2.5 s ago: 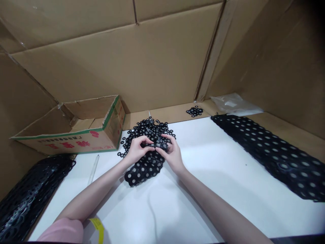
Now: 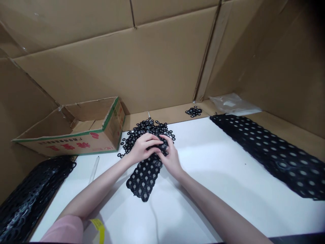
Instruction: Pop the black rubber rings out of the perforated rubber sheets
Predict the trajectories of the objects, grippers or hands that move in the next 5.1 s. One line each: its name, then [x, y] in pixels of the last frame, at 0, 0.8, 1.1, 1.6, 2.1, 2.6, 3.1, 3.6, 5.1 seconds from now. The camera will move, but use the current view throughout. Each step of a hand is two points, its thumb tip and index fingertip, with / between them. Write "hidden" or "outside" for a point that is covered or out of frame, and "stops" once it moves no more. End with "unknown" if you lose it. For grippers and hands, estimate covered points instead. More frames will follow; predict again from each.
left hand: [160, 149]/[163, 144] [158, 146]/[161, 150] [156, 140]/[158, 146] [143, 126]/[146, 127] [156, 152]/[157, 142] [154, 147]/[153, 147] [155, 147]/[153, 148] [156, 147]/[153, 146] [161, 146]/[162, 149]

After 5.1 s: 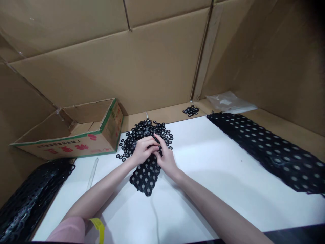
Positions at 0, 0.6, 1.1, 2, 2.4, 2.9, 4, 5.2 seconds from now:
black perforated rubber sheet: [149, 166] [151, 162] stops
left hand: [159, 146]/[160, 148] [147, 127]/[149, 131] [142, 128]/[144, 127] [149, 146]/[150, 147] [150, 147]/[149, 148] [152, 146]/[152, 143] [142, 127]/[143, 124] [152, 133]/[153, 136]
right hand: [157, 151]/[154, 135] [156, 151]/[154, 133] [157, 145]/[162, 132] [152, 151]/[156, 137] [152, 151]/[155, 138] [154, 150]/[155, 137] [156, 148]/[158, 134] [155, 150]/[154, 132]

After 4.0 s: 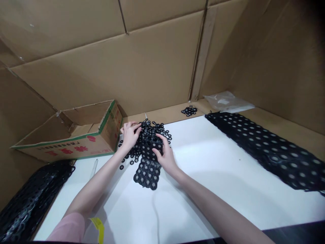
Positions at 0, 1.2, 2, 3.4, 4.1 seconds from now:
left hand: [140, 128]/[142, 125] [150, 134]/[152, 137] [143, 137]/[147, 134] [149, 146]/[149, 141] [137, 126]/[139, 130]
right hand: [155, 148]/[156, 135] [154, 150]/[153, 133] [155, 144]/[160, 134] [153, 151]/[154, 137] [151, 152]/[152, 139]

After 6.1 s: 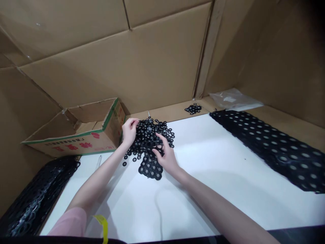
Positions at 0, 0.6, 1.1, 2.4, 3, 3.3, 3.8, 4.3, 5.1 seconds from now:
black perforated rubber sheet: [152, 157] [154, 155] [153, 153] [153, 155] [153, 152] [154, 154] [156, 157] [155, 155] [156, 151]
left hand: [137, 120]/[139, 122] [153, 149]/[154, 141] [150, 146]/[150, 146] [137, 124]/[139, 126] [148, 133]/[151, 130] [158, 149]/[159, 144] [157, 143]/[158, 149] [140, 121]/[143, 125] [154, 150]/[155, 138]
right hand: [155, 150]/[156, 135] [157, 143]/[162, 133] [152, 150]/[156, 137] [154, 151]/[155, 138] [155, 147]/[161, 132] [155, 149]/[156, 134] [157, 150]/[155, 133] [156, 152]/[155, 134] [156, 144]/[162, 133]

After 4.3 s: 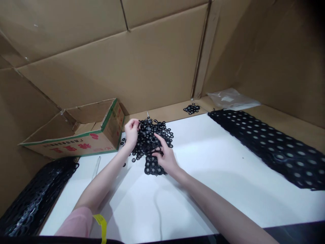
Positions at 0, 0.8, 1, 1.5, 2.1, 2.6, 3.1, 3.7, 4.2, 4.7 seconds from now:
black perforated rubber sheet: [155, 155] [156, 152] [155, 151] [155, 148] [155, 150] [155, 150] [155, 150] [154, 149] [155, 149] [155, 153]
left hand: [139, 121]/[142, 125] [153, 150]/[155, 139] [154, 149]/[154, 142] [150, 144]/[151, 144] [149, 145]/[150, 148] [151, 146]/[151, 146] [151, 144]/[151, 144] [138, 120]/[137, 120] [144, 130]/[149, 128] [157, 144]/[159, 147]
right hand: [156, 152]/[154, 134] [156, 144]/[162, 133] [156, 143]/[162, 133] [152, 148]/[158, 134] [154, 148]/[157, 136] [155, 148]/[158, 136] [154, 149]/[155, 137] [153, 150]/[156, 136] [153, 148]/[157, 135] [155, 150]/[153, 136]

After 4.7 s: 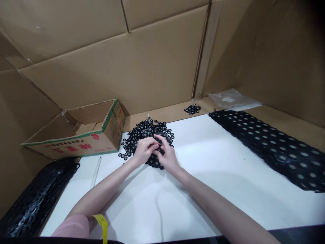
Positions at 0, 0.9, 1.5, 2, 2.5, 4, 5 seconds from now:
black perforated rubber sheet: [155, 153] [154, 150] [156, 146] [156, 147] [156, 147] [157, 145] [154, 147]
left hand: [157, 144]/[159, 148] [146, 129]/[149, 127] [153, 147]/[152, 144] [153, 147]/[152, 147] [152, 144]/[149, 144] [157, 144]/[161, 145] [143, 121]/[147, 125]

